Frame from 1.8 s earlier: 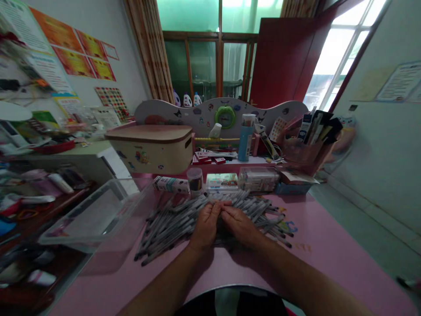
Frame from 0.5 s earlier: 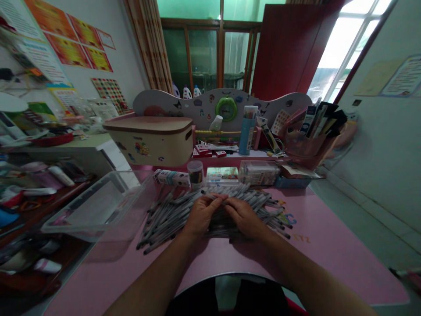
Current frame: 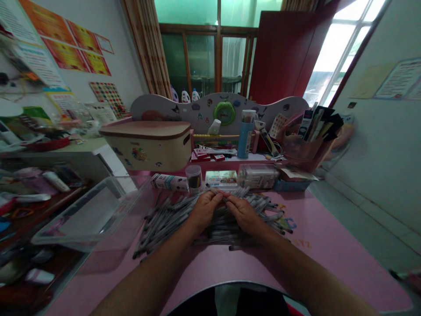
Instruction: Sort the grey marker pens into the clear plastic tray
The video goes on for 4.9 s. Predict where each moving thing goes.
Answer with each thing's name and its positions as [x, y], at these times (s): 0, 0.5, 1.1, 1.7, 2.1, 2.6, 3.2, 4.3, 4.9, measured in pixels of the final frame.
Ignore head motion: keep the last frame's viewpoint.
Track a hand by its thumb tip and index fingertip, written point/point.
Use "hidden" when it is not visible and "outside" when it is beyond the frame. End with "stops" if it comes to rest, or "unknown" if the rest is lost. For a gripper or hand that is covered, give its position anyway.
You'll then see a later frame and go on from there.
grey marker pen: [220, 196] [214, 213] [218, 199] [220, 202] [217, 201] [218, 202] [218, 202] [212, 206] [215, 222]
left hand: [225, 193]/[228, 195] [221, 200]/[223, 195] [224, 204]/[226, 197] [218, 199]/[220, 200] [218, 198]/[219, 199] [219, 199]/[219, 200] [216, 197]/[216, 199] [215, 197]/[216, 204] [220, 213]/[222, 213]
right hand: [225, 202]/[215, 194] [234, 195]/[230, 198] [235, 196]/[237, 209] [232, 198]/[233, 207] [232, 200]/[232, 200] [232, 197]/[232, 212] [228, 205]/[232, 207] [224, 211]/[224, 212] [227, 215]/[221, 212]

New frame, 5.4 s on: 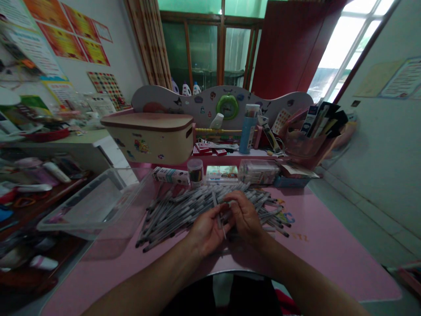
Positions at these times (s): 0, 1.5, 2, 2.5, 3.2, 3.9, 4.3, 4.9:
grey marker pen: [219, 217] hidden hidden [142, 213] stops
grey marker pen: hidden [217, 240] [218, 236] [225, 223] [229, 201] [225, 202] [213, 195] [216, 201]
clear plastic tray: [101, 211] hidden [108, 206] [111, 209] stops
right hand: [233, 202]/[225, 202] [221, 244]/[222, 241] [223, 240]/[222, 239] [222, 226]/[225, 227] [228, 213]/[222, 211] [227, 207]/[218, 208] [229, 205]/[224, 206] [233, 196]/[235, 202]

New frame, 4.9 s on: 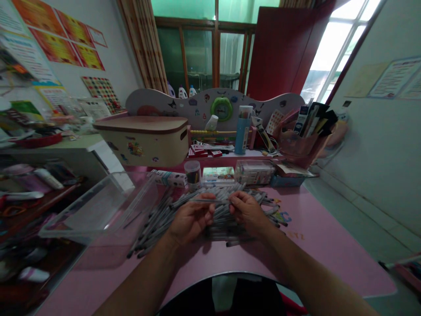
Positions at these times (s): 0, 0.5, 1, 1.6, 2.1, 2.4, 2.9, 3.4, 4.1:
grey marker pen: [209, 201] [207, 199] [207, 200] [207, 199] [207, 200] [207, 200] [204, 200] [175, 196] [217, 221]
left hand: [210, 205]/[214, 199] [208, 197]/[210, 198] [208, 196]/[209, 198] [207, 195]/[208, 197] [207, 197]/[209, 198] [207, 196]/[207, 198] [203, 193]/[204, 197] [179, 188]/[181, 187] [217, 207]/[224, 206]
right hand: [229, 197]/[231, 202] [231, 194]/[231, 210] [229, 196]/[230, 210] [227, 202]/[229, 202] [229, 197]/[227, 208] [227, 200]/[229, 210] [227, 206]/[226, 207] [239, 192]/[242, 200] [229, 210]/[224, 206]

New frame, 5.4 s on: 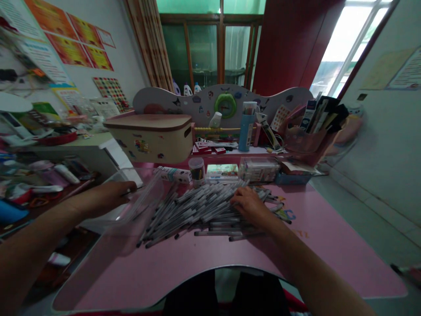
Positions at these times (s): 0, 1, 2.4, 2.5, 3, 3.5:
grey marker pen: hidden [219, 198] [221, 201] [222, 200] [221, 199] [211, 188]
right hand: [236, 204]/[231, 205] [227, 209]/[218, 201] [221, 206]/[213, 204] [221, 205]/[213, 202] [223, 203]/[214, 200] [231, 196]/[227, 196]

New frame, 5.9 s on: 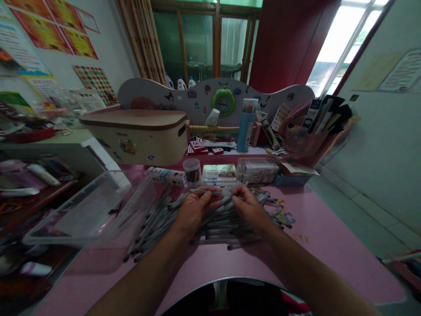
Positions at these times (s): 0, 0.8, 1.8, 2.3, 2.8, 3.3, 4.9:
grey marker pen: [212, 192] [211, 193] [191, 189] [209, 198] [213, 218] [217, 222] hidden
left hand: [214, 191]/[215, 190] [211, 192]/[212, 191] [184, 182]/[190, 184] [212, 192]/[213, 194] [216, 204]/[220, 206] [218, 205]/[225, 202] [126, 190]/[134, 182]
right hand: [233, 193]/[233, 198] [230, 197]/[231, 198] [230, 208]/[234, 210] [226, 211]/[230, 212] [235, 205]/[230, 201] [221, 218]/[212, 198] [229, 206]/[225, 206]

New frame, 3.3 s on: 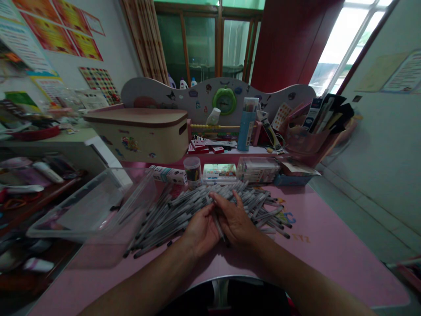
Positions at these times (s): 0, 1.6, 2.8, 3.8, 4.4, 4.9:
grey marker pen: hidden hidden [224, 199] [221, 192] [216, 213] [215, 197]
left hand: [218, 203]/[225, 200] [126, 186]/[134, 179] [228, 197]/[230, 195] [218, 187]/[223, 191] [225, 203]/[227, 201] [218, 194]/[221, 194]
right hand: [221, 216]/[211, 196] [229, 205]/[225, 205] [229, 204]/[219, 198] [227, 203]/[222, 195] [235, 197]/[229, 198] [234, 195]/[235, 205]

